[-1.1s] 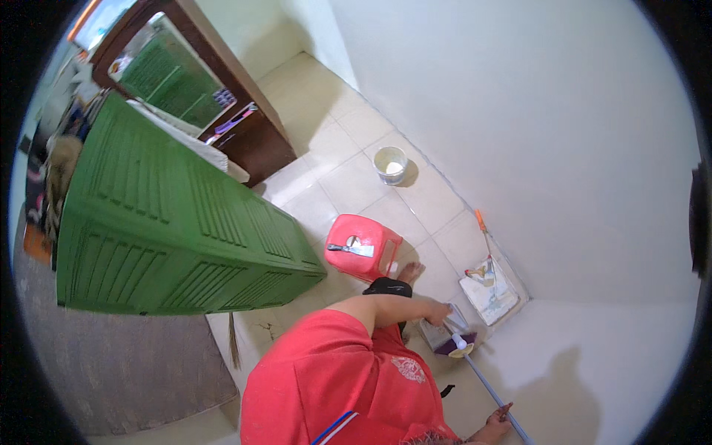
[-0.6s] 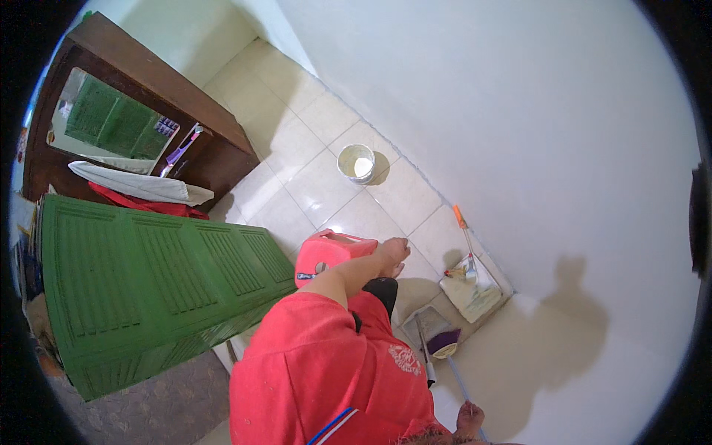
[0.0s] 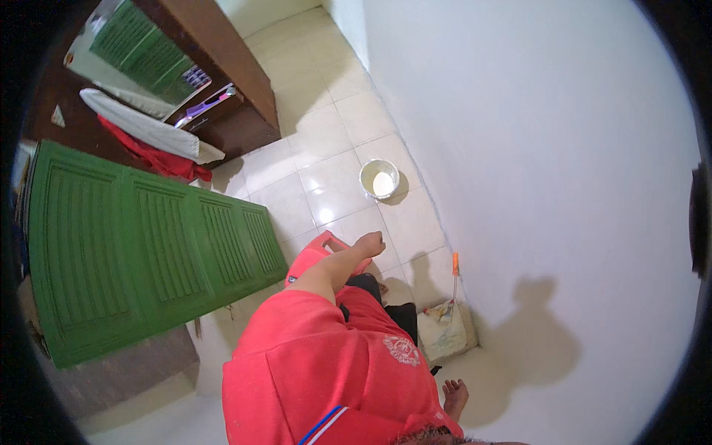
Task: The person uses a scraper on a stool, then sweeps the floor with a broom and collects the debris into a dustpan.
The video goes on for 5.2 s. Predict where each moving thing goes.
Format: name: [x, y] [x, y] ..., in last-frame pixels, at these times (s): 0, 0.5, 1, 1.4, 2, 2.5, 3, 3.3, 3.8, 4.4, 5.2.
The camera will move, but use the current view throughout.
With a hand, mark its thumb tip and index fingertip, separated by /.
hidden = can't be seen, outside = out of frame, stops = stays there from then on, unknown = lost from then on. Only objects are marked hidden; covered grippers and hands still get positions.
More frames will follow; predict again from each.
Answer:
left hand: [385, 245]/[380, 241] [336, 224]/[330, 226] [306, 229]/[306, 235] [277, 176]/[280, 182] [221, 106]/[228, 105] [199, 103]/[208, 99] [278, 127]/[285, 133] [279, 108]/[286, 114] [280, 74]/[288, 79] [276, 52]/[283, 57] [242, 59]/[247, 59]
right hand: [462, 382]/[460, 380] [494, 272]/[490, 274] [447, 156]/[444, 160] [397, 104]/[396, 109] [322, 34]/[321, 39] [284, 14]/[285, 19] outside outside outside outside [236, 3]/[238, 3]

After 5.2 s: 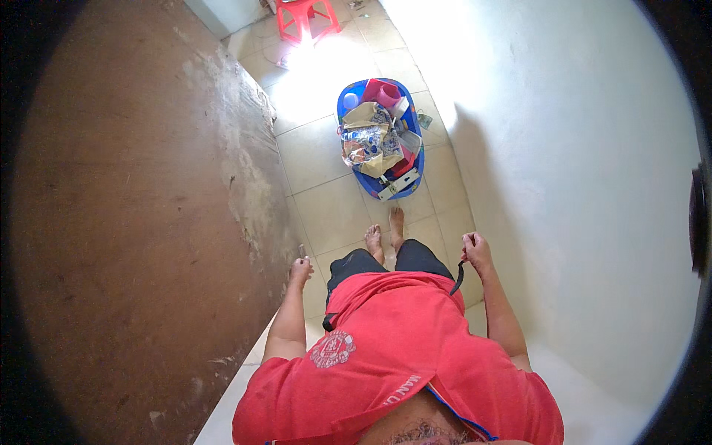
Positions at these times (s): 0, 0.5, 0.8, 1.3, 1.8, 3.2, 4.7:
left hand: [308, 256]/[309, 262] [311, 266]/[314, 272] [309, 256]/[312, 262] [309, 248]/[311, 254] [313, 253]/[316, 260] [333, 244]/[332, 251] [315, 238]/[316, 246]
right hand: [465, 235]/[464, 239] [457, 213]/[456, 217] [463, 213]/[462, 218] [461, 211]/[460, 215] [483, 180]/[483, 186] [500, 157]/[498, 162] [471, 167]/[471, 171]

